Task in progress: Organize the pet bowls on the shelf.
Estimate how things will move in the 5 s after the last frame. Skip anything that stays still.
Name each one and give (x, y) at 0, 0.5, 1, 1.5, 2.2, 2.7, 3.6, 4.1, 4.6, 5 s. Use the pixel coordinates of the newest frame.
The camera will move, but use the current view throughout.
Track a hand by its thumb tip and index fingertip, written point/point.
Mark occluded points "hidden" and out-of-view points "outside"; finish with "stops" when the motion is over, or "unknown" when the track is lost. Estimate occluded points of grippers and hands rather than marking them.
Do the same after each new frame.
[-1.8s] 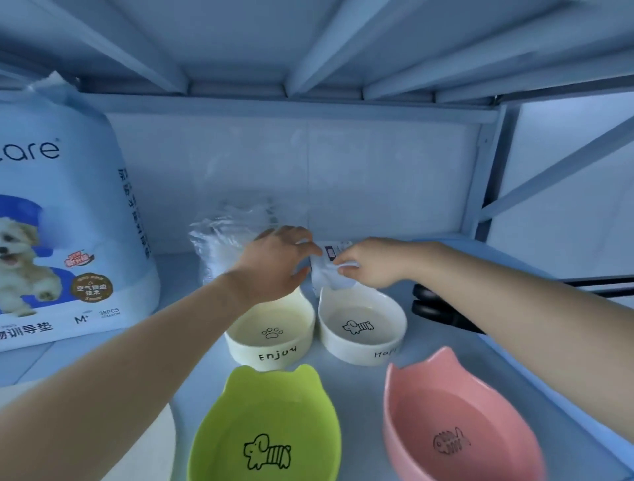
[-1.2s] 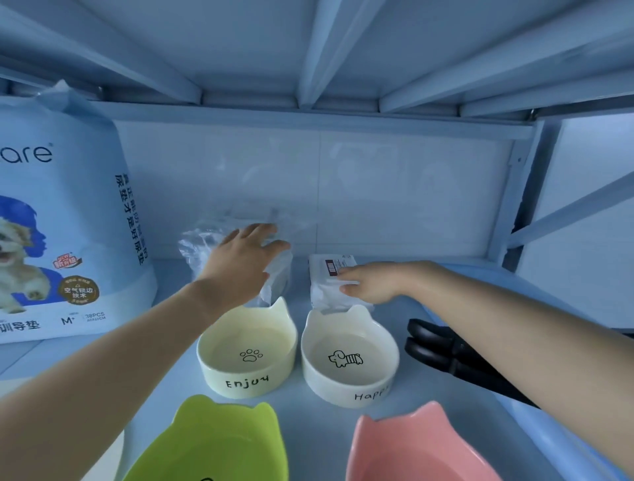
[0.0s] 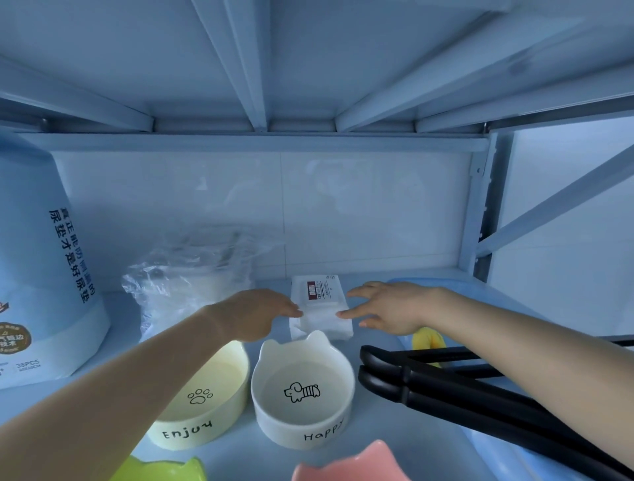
white wet wipe pack: (320, 304) (329, 294) (329, 291) (332, 288) stops
left hand: (262, 309)/(304, 303) (280, 303)/(318, 291) (283, 301)/(314, 285) (284, 305)/(319, 291) (316, 314)/(323, 294) (314, 315)/(325, 298) (313, 319)/(328, 299) (306, 291)/(314, 281) (319, 361)/(330, 341) outside/(432, 461)
right hand: (358, 320)/(336, 312) (359, 313)/(345, 301) (357, 313)/(346, 304) (357, 310)/(349, 297) (357, 312)/(348, 295) (358, 311)/(350, 298) (358, 311)/(349, 291) (356, 297)/(346, 277) (387, 357)/(375, 329) outside/(466, 431)

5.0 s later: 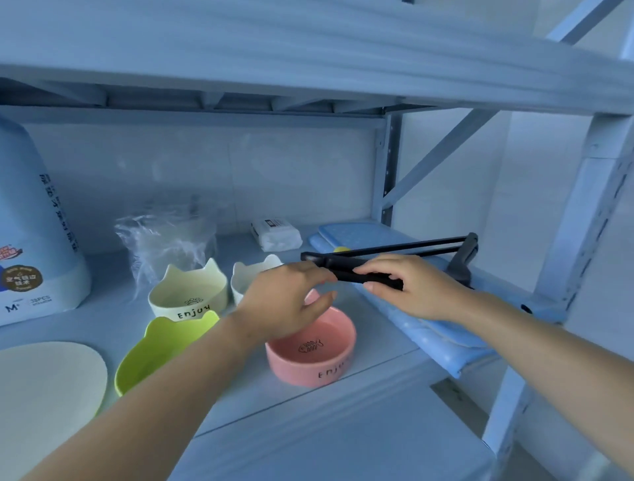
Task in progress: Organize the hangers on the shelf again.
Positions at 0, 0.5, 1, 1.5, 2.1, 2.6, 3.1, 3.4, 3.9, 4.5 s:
black clothes hanger: (381, 269) (381, 269) (431, 278) (426, 287) (426, 291) (421, 275) (428, 285) (421, 249) (411, 261) (431, 265)
black clothes hanger: (378, 281) (378, 281) (440, 296) (438, 302) (440, 305) (434, 288) (444, 298) (439, 261) (426, 268) (447, 272)
left hand: (334, 291)/(337, 279) (425, 282)/(429, 271) (431, 294)/(443, 269) (432, 294)/(438, 270) (421, 297)/(425, 280) (403, 271)/(414, 261) (412, 284)/(425, 272) (398, 241)/(421, 220) (425, 264)/(427, 254) (430, 273)/(424, 263)
right hand: (365, 284)/(354, 270) (475, 269)/(457, 254) (476, 286)/(451, 262) (468, 289)/(453, 275) (475, 287)/(463, 281) (464, 278)/(461, 272) (475, 286)/(470, 279) (467, 254)/(465, 248) (429, 271)/(431, 265) (475, 277)/(466, 268)

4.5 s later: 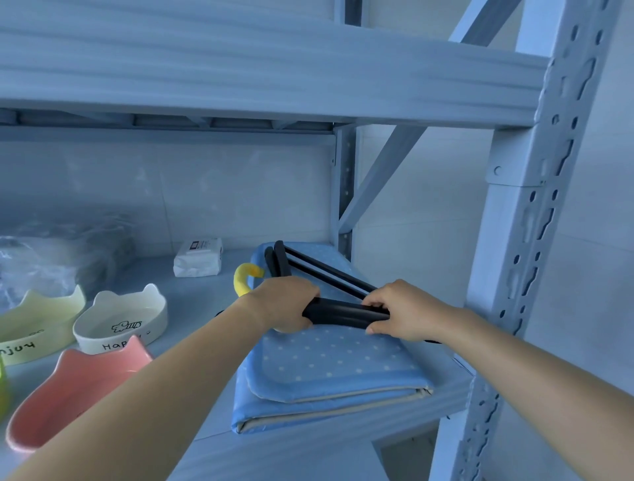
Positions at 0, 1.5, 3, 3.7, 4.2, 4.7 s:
black clothes hanger: (332, 305) (278, 295) (226, 268) (266, 266) (321, 289) (315, 285)
black clothes hanger: (332, 318) (226, 325) (323, 268) (335, 335) stops
left hand: (312, 319)/(312, 304) (243, 375)/(279, 338) (229, 296)/(246, 291) (267, 293)/(288, 291) (331, 323)/(352, 311) (316, 325)/(336, 295)
right hand: (362, 328)/(359, 315) (306, 339)/(316, 318) (364, 296)/(357, 300) (374, 296)/(363, 287) (357, 315)/(355, 315) (336, 315)/(338, 312)

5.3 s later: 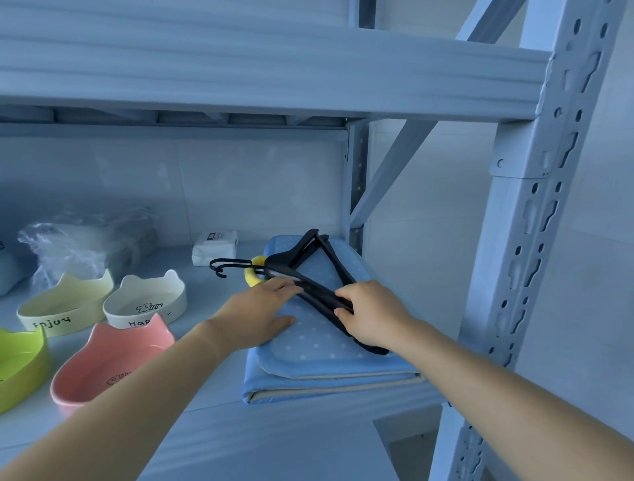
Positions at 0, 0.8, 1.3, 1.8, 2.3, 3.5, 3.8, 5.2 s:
black clothes hanger: (309, 278) (327, 279) (329, 281) (334, 281) (343, 277) (333, 284) stops
black clothes hanger: (317, 299) (300, 301) (299, 302) (316, 300) (340, 294) (341, 305) (339, 304) (334, 299)
left hand: (297, 314)/(305, 282) (295, 322)/(300, 317) (289, 324)/(299, 312) (308, 324)/(316, 312) (340, 320)/(343, 307) (339, 338)/(345, 324) stops
right hand: (339, 306)/(350, 312) (329, 311)/(338, 294) (328, 315)/(338, 290) (347, 319)/(353, 305) (375, 316)/(374, 287) (390, 332)/(391, 316) (387, 331)/(387, 314) (385, 317)/(379, 292)

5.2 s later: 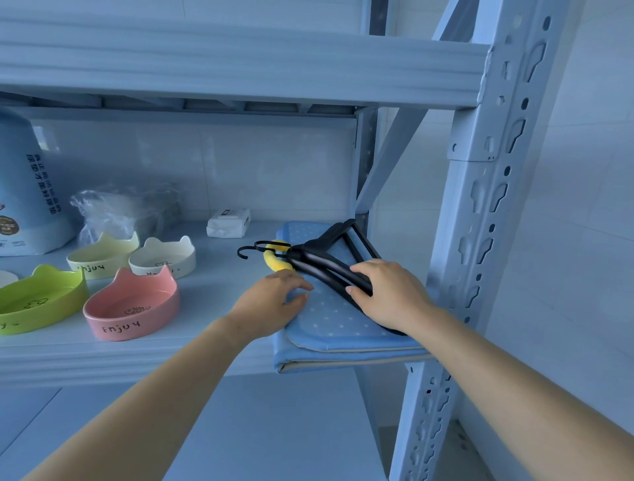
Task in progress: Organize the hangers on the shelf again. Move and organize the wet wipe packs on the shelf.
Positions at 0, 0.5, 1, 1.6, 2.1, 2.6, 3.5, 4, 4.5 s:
black clothes hanger: (332, 261) (372, 260) (372, 260) (372, 260) hidden hidden hidden hidden hidden
black clothes hanger: (329, 276) (369, 277) (369, 277) (369, 277) hidden hidden hidden hidden hidden
left hand: (305, 292)/(313, 287) (206, 289)/(218, 277) (94, 292)/(111, 285) outside/(7, 282) outside outside outside outside outside
right hand: (345, 280)/(347, 260) (241, 282)/(243, 259) (134, 289)/(137, 272) (32, 269)/(43, 259) outside outside outside outside outside

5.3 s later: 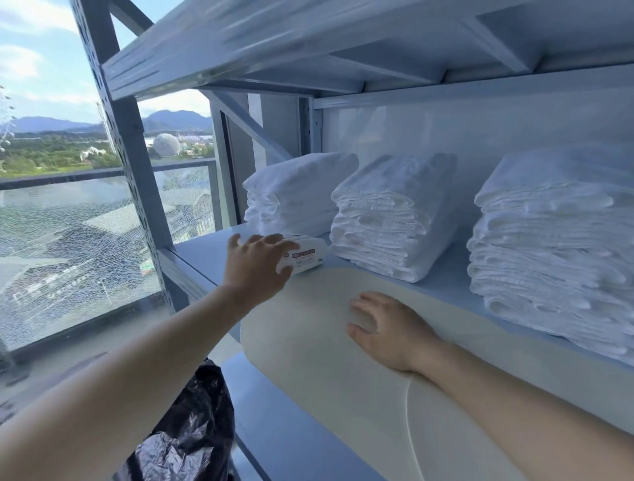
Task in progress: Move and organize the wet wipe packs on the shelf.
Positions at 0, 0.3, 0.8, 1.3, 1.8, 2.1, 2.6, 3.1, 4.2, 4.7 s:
white wet wipe pack: (295, 255) (299, 265) (284, 269) (284, 266) (310, 280) (308, 278) (385, 299) outside hidden hidden
left hand: (292, 263)/(297, 240) (306, 299)/(311, 263) (268, 299)/(268, 249) (260, 294)/(261, 248) (300, 322)/(297, 257) (294, 320)/(286, 259) (348, 313)/(367, 266) outside unknown
right hand: (344, 321)/(347, 295) (361, 311)/(364, 290) (296, 297)/(300, 255) (295, 284)/(287, 256) (327, 315)/(314, 264) (314, 307)/(303, 267) (388, 326)/(384, 280) outside unknown

